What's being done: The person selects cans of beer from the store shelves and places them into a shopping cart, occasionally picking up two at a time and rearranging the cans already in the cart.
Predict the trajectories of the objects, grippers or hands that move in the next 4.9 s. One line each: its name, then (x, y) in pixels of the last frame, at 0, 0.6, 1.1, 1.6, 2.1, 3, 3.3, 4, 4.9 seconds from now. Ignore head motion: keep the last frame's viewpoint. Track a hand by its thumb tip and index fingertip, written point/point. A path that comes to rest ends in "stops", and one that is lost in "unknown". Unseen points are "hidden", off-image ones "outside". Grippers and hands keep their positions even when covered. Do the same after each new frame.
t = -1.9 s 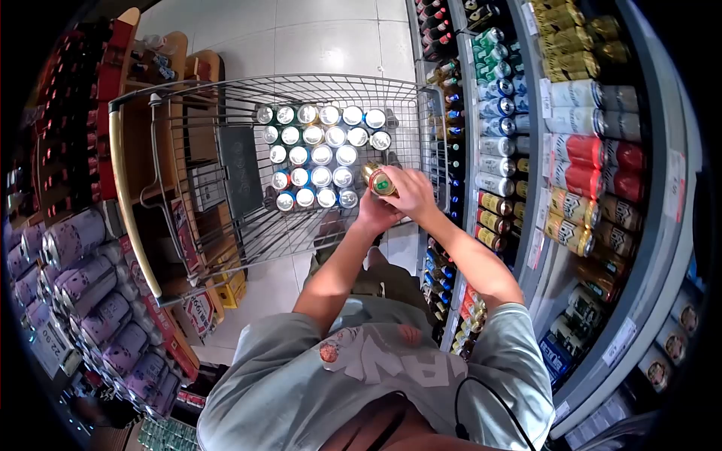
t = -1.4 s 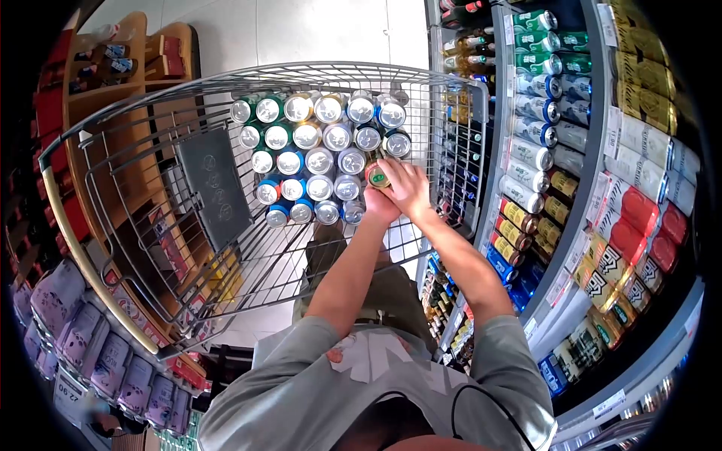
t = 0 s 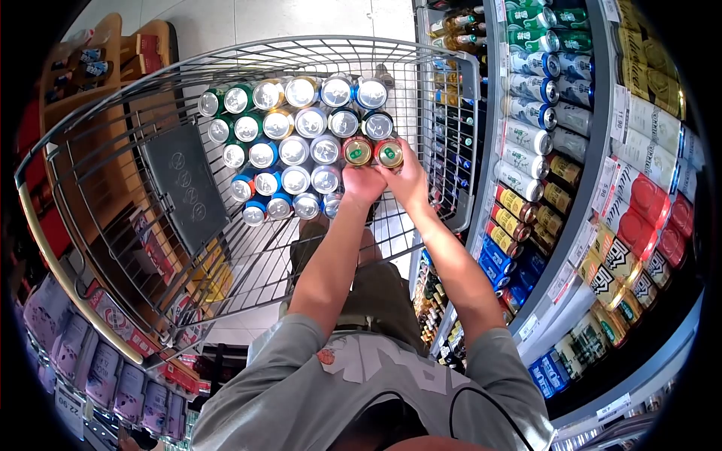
gold can with red rim and green tab: (358, 153) (355, 143) stops
gold can with red rim and green tab: (389, 156) (387, 145) (382, 141) (382, 142) (383, 143) (383, 142) (383, 146) (384, 154) (384, 135)
left hand: (355, 153)/(371, 138) (354, 143)/(370, 130) (349, 138)/(366, 123) (347, 138)/(366, 124) (347, 139)/(366, 125) (346, 141)/(367, 127) (346, 141)/(366, 128) (340, 155)/(375, 146) (343, 150)/(372, 140)
right hand: (381, 166)/(400, 138) (380, 158)/(399, 130) (376, 153)/(394, 120) (375, 156)/(396, 121) (376, 157)/(396, 121) (375, 154)/(395, 123) (375, 156)/(394, 121) (377, 166)/(397, 133) (374, 147)/(397, 119)

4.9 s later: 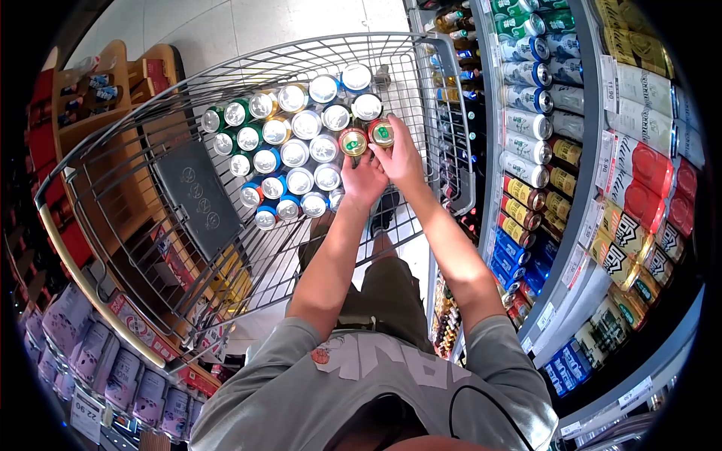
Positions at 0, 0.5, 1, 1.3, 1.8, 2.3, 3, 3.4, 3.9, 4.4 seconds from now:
gold can with red rim and green tab: (381, 134) (382, 140) (382, 140) (384, 143) (386, 171) (370, 156) (386, 149) (381, 147) (385, 140) (377, 127)
left hand: (346, 152)/(373, 141) (346, 155)/(373, 144) (349, 157)/(376, 151) (356, 161)/(383, 158) (352, 277)/(348, 255) (355, 276)/(350, 255) (238, 189)/(241, 187) (243, 192)/(241, 185) stops
right hand: (373, 146)/(393, 117) (373, 153)/(391, 118) (377, 154)/(392, 117) (377, 157)/(396, 118) (406, 204)/(433, 167) (351, 168)/(372, 164) (380, 167)/(407, 158) (371, 156)/(399, 138) (376, 144)/(401, 131) (367, 129)/(396, 119)

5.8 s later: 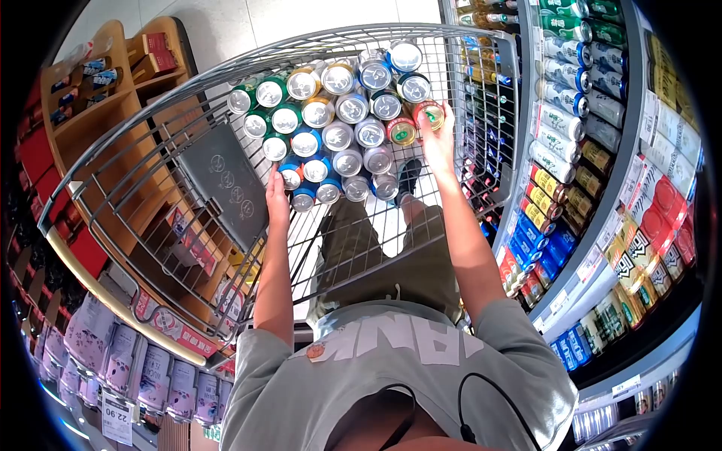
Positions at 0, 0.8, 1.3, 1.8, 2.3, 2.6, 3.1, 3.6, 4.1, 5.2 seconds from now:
gold can with red rim and green tab: (429, 116) (427, 88) stops
yellow beer can: (632, 248) (632, 248) (632, 248) (643, 251) (637, 226) (640, 269) (503, 201) (416, 137) (420, 126) (423, 118)
yellow beer can: (619, 271) (619, 271) (619, 271) (624, 267) (619, 252) (621, 296) (504, 242) (406, 130) (409, 130) (389, 131)
wire shopping cart: (288, 177) (288, 177) (304, 204) (292, 186) (274, 154) (264, 142) (275, 137) stops
left hand: (276, 172)/(278, 163) (281, 191)/(273, 181) (344, 285)/(327, 274) (339, 279)/(319, 275) (332, 267)/(308, 259) (333, 270)/(313, 255) (426, 223)/(457, 232) (404, 135)/(427, 118) (396, 135)/(417, 117) (394, 133)/(407, 126)
right hand: (420, 115)/(444, 104) (454, 180)/(449, 173) (533, 298)/(522, 298) (644, 315)/(658, 299) (642, 272)/(652, 263) (635, 313)/(659, 312) (516, 277)/(557, 246) (428, 154)/(418, 126) (422, 138)/(414, 116) (431, 132)/(435, 104)

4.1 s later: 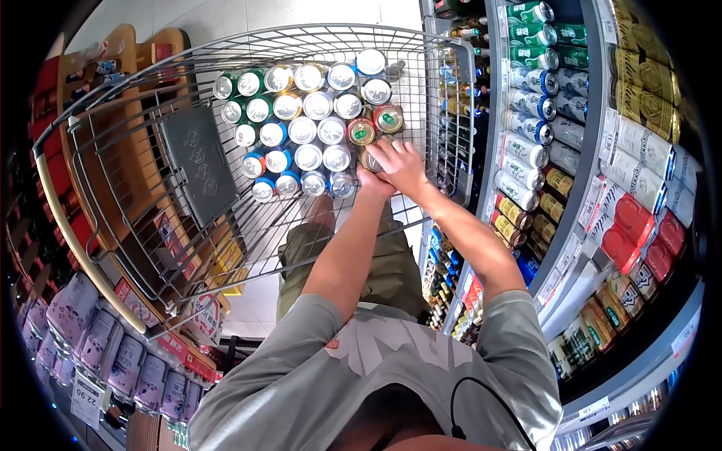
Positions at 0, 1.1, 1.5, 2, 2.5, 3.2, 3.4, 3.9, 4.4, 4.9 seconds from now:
yellow beer can: (371, 159) (354, 159) stops
red beer can: (626, 214) (626, 214) (626, 214) (626, 214) (631, 216) (559, 303) (427, 244) (370, 191) (365, 182) (367, 179)
red beer can: (616, 244) (616, 244) (616, 244) (616, 244) (611, 241) (543, 304) (412, 237) (360, 183) stops
wire shopping cart: (259, 158) (259, 158) (259, 158) (250, 147) (247, 152) stops
left hand: (362, 163)/(382, 146) (359, 161)/(373, 155) (390, 187)/(393, 176) (311, 268)/(301, 248) (308, 266)/(296, 245) (265, 231)/(266, 217) (220, 182)/(219, 172) (232, 131)/(231, 133) (236, 140)/(240, 137) (236, 144)/(241, 138)
right hand: (379, 166)/(371, 146) (386, 161)/(389, 136) (392, 175)/(409, 145) (602, 294)/(618, 288) (635, 234)/(658, 230) (546, 337)/(599, 331) (435, 283)/(446, 249) (383, 204)/(363, 178) (372, 190)/(350, 173) (374, 187)/(348, 172)

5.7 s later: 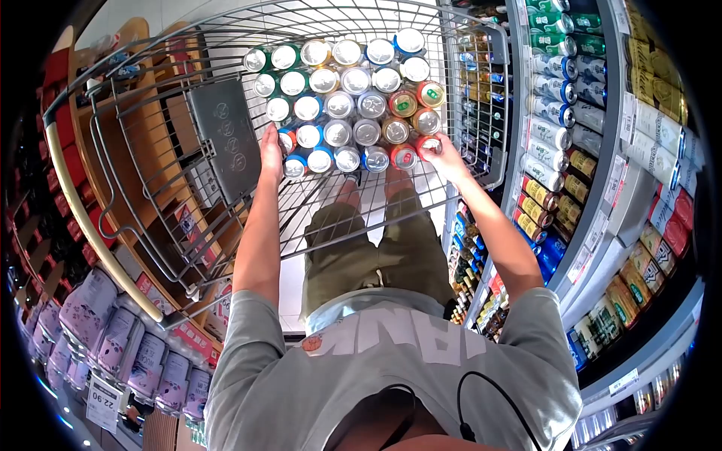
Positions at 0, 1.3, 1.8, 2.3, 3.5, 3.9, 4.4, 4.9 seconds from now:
gold can with red rim and green tab: (430, 95) (423, 95) (419, 94) (408, 26) stops
yellow beer can: (426, 121) (426, 119) (423, 118) (413, 53) stops
red beer can: (429, 147) (453, 142) stops
wire shopping cart: (282, 138) (282, 138) (282, 138) (282, 138) (266, 147) (267, 130) (275, 98) (277, 85)
left hand: (271, 126)/(274, 122) (282, 125)/(270, 115) (282, 126)/(271, 119) (282, 128)/(271, 128) (341, 240)/(328, 222) (344, 223)/(330, 202) (347, 202)/(330, 184) (346, 188)/(331, 170)
right hand: (419, 150)/(430, 133) (411, 120)/(435, 91) (410, 118)/(434, 93) (436, 107)/(448, 97) (614, 250)/(609, 242) unknown

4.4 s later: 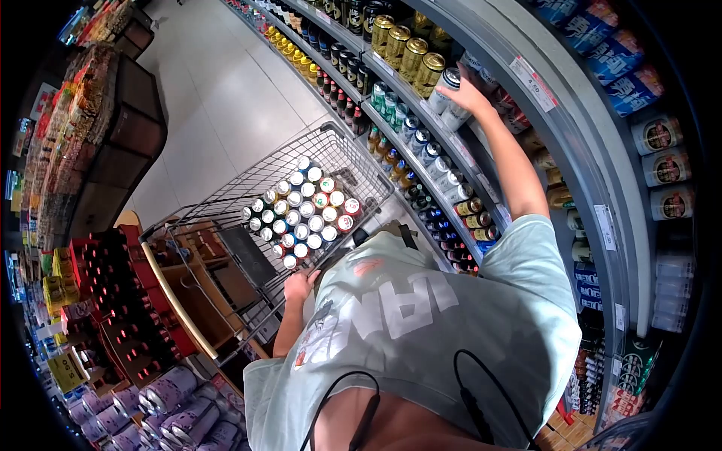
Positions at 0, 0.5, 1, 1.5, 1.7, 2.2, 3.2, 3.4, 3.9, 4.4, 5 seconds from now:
pair of white beer cans: (450, 101) (449, 102) (449, 102) (459, 104) (433, 118) (327, 150) (311, 147) stops
wire shopping cart: (267, 237) (265, 231) (264, 229) (259, 235) (259, 235) (249, 233) (254, 220) (253, 220) stops
left hand: (319, 274)/(311, 271) (313, 264)/(306, 263) (308, 261)/(302, 260) (293, 260)/(292, 258) (250, 268)/(245, 262) (205, 273)/(190, 277) (201, 271)/(199, 272) (200, 268)/(199, 269) (201, 271)/(201, 271) (198, 265)/(197, 267) (194, 255)/(194, 258)
right hand: (437, 88)/(458, 61) (440, 86)/(459, 62) (444, 86)/(457, 67) (452, 93)/(466, 70) (427, 108)/(439, 77) (321, 148)/(325, 122) (305, 148)/(309, 133) (303, 149)/(308, 135) (313, 134)/(317, 123) (418, 60)/(441, 45) (417, 77)/(437, 59)

